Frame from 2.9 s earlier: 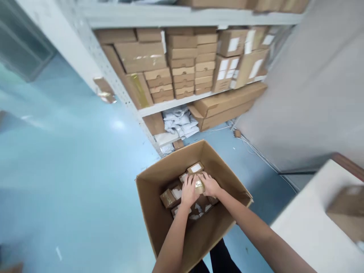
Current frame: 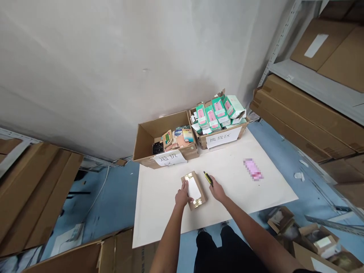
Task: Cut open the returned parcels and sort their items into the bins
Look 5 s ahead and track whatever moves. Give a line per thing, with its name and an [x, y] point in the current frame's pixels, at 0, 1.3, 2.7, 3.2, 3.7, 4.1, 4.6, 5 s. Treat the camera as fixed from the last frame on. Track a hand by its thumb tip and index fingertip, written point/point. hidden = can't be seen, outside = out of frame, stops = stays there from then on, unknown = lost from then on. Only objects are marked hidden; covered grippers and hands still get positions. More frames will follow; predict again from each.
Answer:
yellow and black utility knife: [209, 179] [193, 181] [203, 182] [207, 199] [214, 206] [197, 174] [203, 183] [208, 192]
left hand: [191, 200]/[188, 180] [193, 199]/[192, 179] [190, 199]/[186, 190] unknown
right hand: [211, 185]/[209, 175] [195, 188]/[194, 179] [200, 186]/[205, 181] [205, 195]/[207, 201] [210, 201]/[212, 206] [191, 179]/[198, 177] unknown

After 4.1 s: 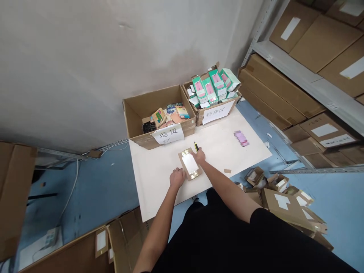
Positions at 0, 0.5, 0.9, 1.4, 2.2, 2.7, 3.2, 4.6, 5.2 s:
small taped cardboard parcel: [190, 163] [192, 162] [191, 165] [191, 165] [192, 163] [181, 160] [170, 164] [187, 164] [188, 161]
yellow and black utility knife: [196, 148] [203, 155] [209, 160] [211, 165] [209, 158] [191, 164] [182, 168] [183, 158] [206, 165]
left hand: [182, 171]/[181, 165] [196, 175]/[196, 158] [195, 172]/[192, 162] [195, 172]/[192, 162] [196, 173]/[186, 164] [189, 174]/[186, 165] [169, 172]/[167, 165] [186, 170]/[178, 157] [189, 167]/[180, 157]

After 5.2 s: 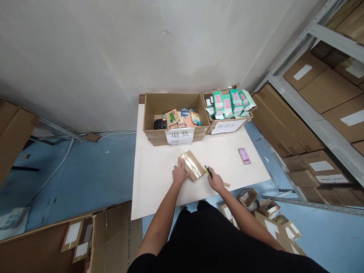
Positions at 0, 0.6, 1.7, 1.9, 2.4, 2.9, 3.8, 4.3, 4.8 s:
yellow and black utility knife: [209, 173] [213, 160] [211, 168] [208, 154] [213, 165] [217, 171] [225, 168] [230, 167] [230, 167]
left hand: [191, 172]/[184, 160] [201, 174]/[198, 164] [197, 167]/[192, 160] [193, 175]/[190, 169] [198, 177]/[200, 163] [202, 175]/[195, 165] [196, 169]/[189, 161] [194, 175]/[185, 171] [189, 172]/[189, 176]
right hand: [207, 176]/[208, 169] [211, 160]/[211, 159] [206, 168]/[210, 168] [203, 158]/[207, 157] [207, 170]/[212, 167] [214, 166]/[216, 171] [226, 167]/[226, 168] [195, 171]/[202, 163] unknown

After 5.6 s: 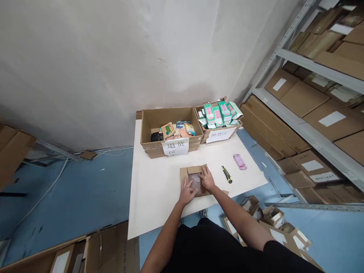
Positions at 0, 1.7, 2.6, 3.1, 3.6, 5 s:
small taped cardboard parcel: [195, 181] [163, 186] [151, 187] stops
flat pink product packet: hidden [166, 183] [196, 179] [194, 182] [194, 183] [201, 157]
translucent plastic wrapping bag: [195, 182] [162, 190] [193, 173] [192, 175] [185, 182] [193, 187]
left hand: [196, 192]/[196, 194] [159, 205]/[161, 207] [193, 183]/[192, 175] [189, 183]/[187, 180] [181, 187]/[181, 189] [203, 160]/[197, 154]
right hand: [203, 179]/[198, 173] [160, 190]/[157, 186] [203, 190]/[199, 181] [205, 185]/[201, 177] [203, 187]/[200, 176] [217, 158]/[213, 154]

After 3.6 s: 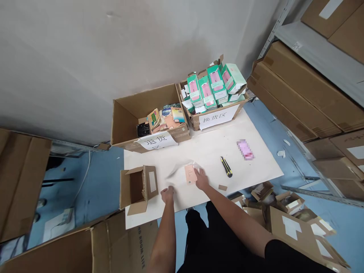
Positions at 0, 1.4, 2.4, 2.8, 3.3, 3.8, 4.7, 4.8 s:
flat pink product packet: [191, 174] [187, 152] [181, 141] [177, 139] [166, 121] stops
translucent plastic wrapping bag: [179, 175] [189, 179] stops
left hand: [172, 184]/[173, 184] [177, 168]/[174, 155] [190, 164]/[184, 150] [167, 156]/[165, 143] [149, 128]/[147, 120] unknown
right hand: [198, 182]/[195, 168] [195, 166]/[193, 157] [194, 162]/[189, 151] [181, 149]/[182, 136] [177, 122]/[179, 114] [203, 178]/[201, 170] [207, 186]/[201, 180] [207, 184]/[202, 176]

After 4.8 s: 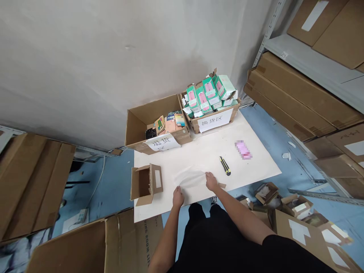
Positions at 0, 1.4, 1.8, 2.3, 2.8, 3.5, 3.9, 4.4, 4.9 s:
small taped cardboard parcel: [146, 183] [150, 182] [156, 183] [156, 182] [176, 173] [257, 185] outside hidden hidden
translucent plastic wrapping bag: [191, 180] [169, 173] [147, 179] [159, 180] [179, 173] [257, 185] outside hidden hidden
left hand: [182, 194]/[181, 184] [148, 195]/[149, 185] [155, 202]/[158, 192] [155, 199]/[159, 195] [170, 188]/[174, 188] [246, 203]/[248, 201] [352, 272]/outside outside [283, 227]/[300, 219]
right hand: [207, 182]/[204, 175] [167, 176]/[172, 173] [147, 185]/[143, 185] [165, 196]/[158, 189] [179, 194]/[175, 184] [262, 215]/[260, 210] outside outside [310, 235]/[318, 222]

